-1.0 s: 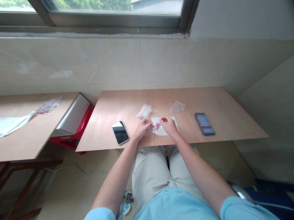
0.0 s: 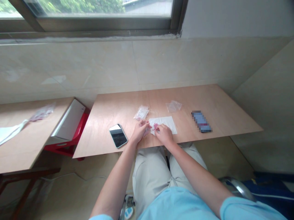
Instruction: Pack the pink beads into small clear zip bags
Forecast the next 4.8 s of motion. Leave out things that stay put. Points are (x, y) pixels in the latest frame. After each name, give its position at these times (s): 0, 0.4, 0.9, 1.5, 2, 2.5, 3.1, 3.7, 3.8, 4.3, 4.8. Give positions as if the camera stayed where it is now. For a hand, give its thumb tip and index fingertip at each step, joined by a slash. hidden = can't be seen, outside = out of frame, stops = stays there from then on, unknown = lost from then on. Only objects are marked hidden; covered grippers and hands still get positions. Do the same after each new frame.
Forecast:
small clear zip bag: (147, 131) (147, 132) (154, 129) hidden hidden (172, 140) (174, 141) stops
left hand: (149, 124)/(149, 124) (151, 124)/(151, 124) (159, 125)/(159, 125) (178, 137)/(181, 134) (175, 141)/(177, 133) (170, 138)/(171, 140) (173, 141)/(172, 144) (173, 142)/(174, 143) (173, 142)/(174, 143) (172, 142)/(172, 143) (172, 140)/(171, 142)
right hand: (157, 131)/(157, 131) (155, 121)/(154, 123) (163, 121)/(160, 121) (176, 139)/(171, 138) (174, 142)/(172, 143) (175, 139)/(173, 139) (176, 141)/(174, 141) stops

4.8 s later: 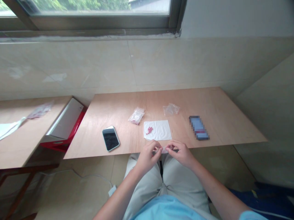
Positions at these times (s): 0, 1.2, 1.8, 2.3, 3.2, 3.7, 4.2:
small clear zip bag: (164, 150) (163, 150) (162, 151) (163, 150) (137, 116) stops
left hand: (162, 149)/(162, 151) (161, 148)/(162, 151) (160, 145)/(161, 146) (161, 145)/(163, 145) (136, 115)/(135, 115) (141, 123)/(142, 122) (142, 141)/(144, 143)
right hand: (168, 149)/(167, 150) (168, 148)/(166, 149) (169, 145)/(168, 146) (170, 143)/(168, 144) (171, 140)/(170, 140) (170, 114)/(168, 113) (174, 109)/(176, 103)

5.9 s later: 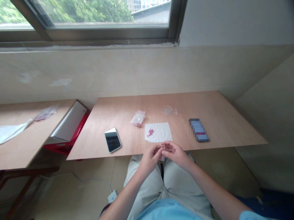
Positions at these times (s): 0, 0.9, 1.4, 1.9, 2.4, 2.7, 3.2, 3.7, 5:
left hand: (164, 149)/(165, 151) (168, 161)/(166, 144) (164, 157)/(165, 146) (158, 160)/(161, 158) (161, 161)/(162, 159) (146, 140)/(146, 140) (144, 132)/(145, 133) stops
right hand: (163, 153)/(162, 145) (164, 151)/(164, 141) (163, 163)/(158, 157) (160, 174)/(157, 167) (160, 172)/(157, 168) (161, 148)/(154, 142) (155, 132)/(153, 131) (151, 128)/(150, 129) (147, 130)/(146, 130)

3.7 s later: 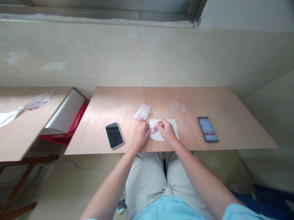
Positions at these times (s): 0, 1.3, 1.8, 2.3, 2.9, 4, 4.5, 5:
right hand: (157, 125)/(156, 126) (153, 126)/(151, 126) (160, 132)/(158, 131) (152, 127)/(151, 128) (158, 133)/(158, 132) (154, 133)/(153, 133) (152, 128)/(151, 128) (156, 133)/(154, 133)

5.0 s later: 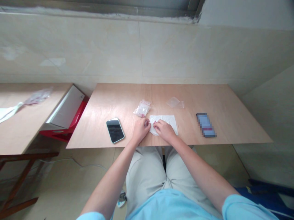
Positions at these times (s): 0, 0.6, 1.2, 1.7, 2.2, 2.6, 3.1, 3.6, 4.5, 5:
small clear zip bag: hidden hidden hidden hidden (146, 125) (175, 146) stops
left hand: (149, 124)/(150, 123) (149, 124)/(150, 123) (149, 124)/(150, 123) (149, 124)/(150, 123) (151, 122)/(152, 121) (179, 146)/(178, 145) (176, 146)/(172, 148) (174, 146)/(172, 147) (175, 146)/(173, 148) (171, 145)/(171, 146)
right hand: (156, 128)/(154, 128) (156, 121)/(155, 122) (159, 125)/(159, 127) (155, 123)/(154, 123) (174, 135)/(176, 137) (178, 142)/(177, 148) (175, 146)/(173, 147) (175, 146)/(173, 147) (175, 147)/(174, 148) (177, 144)/(177, 145)

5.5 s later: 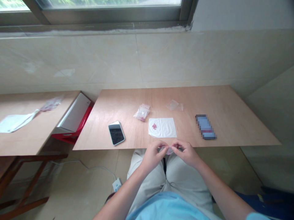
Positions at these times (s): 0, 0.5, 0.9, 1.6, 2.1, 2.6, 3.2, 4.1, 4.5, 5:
right hand: (172, 148)/(172, 150) (174, 146)/(174, 148) (172, 149)/(171, 150) (172, 149)/(171, 150) (171, 148)/(170, 149) (172, 148)/(172, 149) (172, 147)/(171, 148) (174, 144)/(172, 145) (173, 145)/(172, 143) (171, 148)/(170, 150)

